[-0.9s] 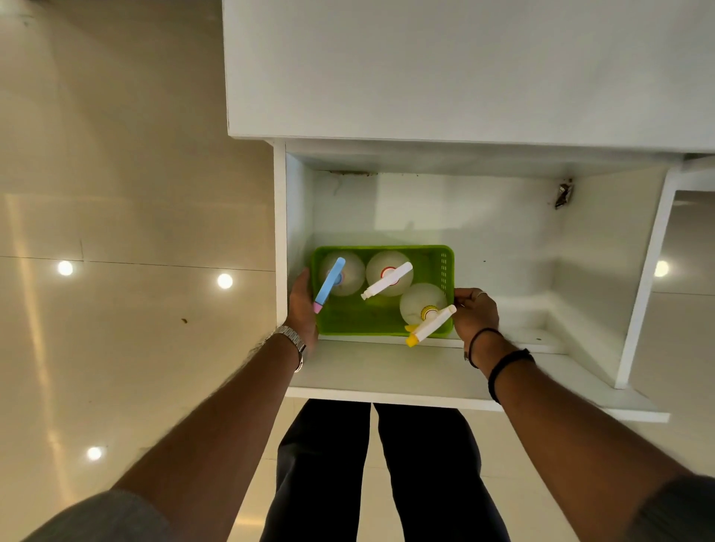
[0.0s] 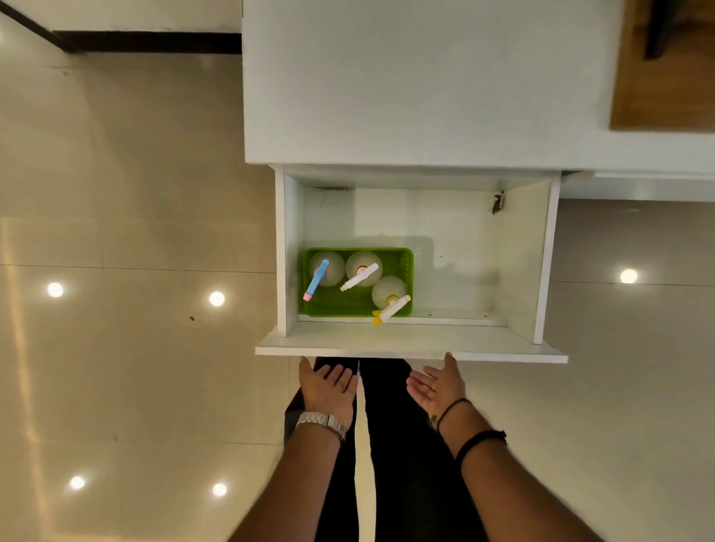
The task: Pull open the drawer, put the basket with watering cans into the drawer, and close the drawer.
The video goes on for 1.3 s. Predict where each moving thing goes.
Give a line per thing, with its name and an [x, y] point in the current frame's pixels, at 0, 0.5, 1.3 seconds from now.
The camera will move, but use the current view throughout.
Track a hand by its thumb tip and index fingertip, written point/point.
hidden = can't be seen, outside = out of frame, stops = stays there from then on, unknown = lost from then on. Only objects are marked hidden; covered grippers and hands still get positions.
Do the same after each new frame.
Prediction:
green basket with spray bottles: [356, 283] [356, 283] [355, 177]
white drawer: [413, 263] [414, 255] [416, 192]
left hand: [308, 352]/[334, 360] [290, 316]/[318, 335] [280, 192]/[322, 227]
right hand: [444, 351]/[420, 366] [477, 324]/[452, 341] [489, 213]/[466, 237]

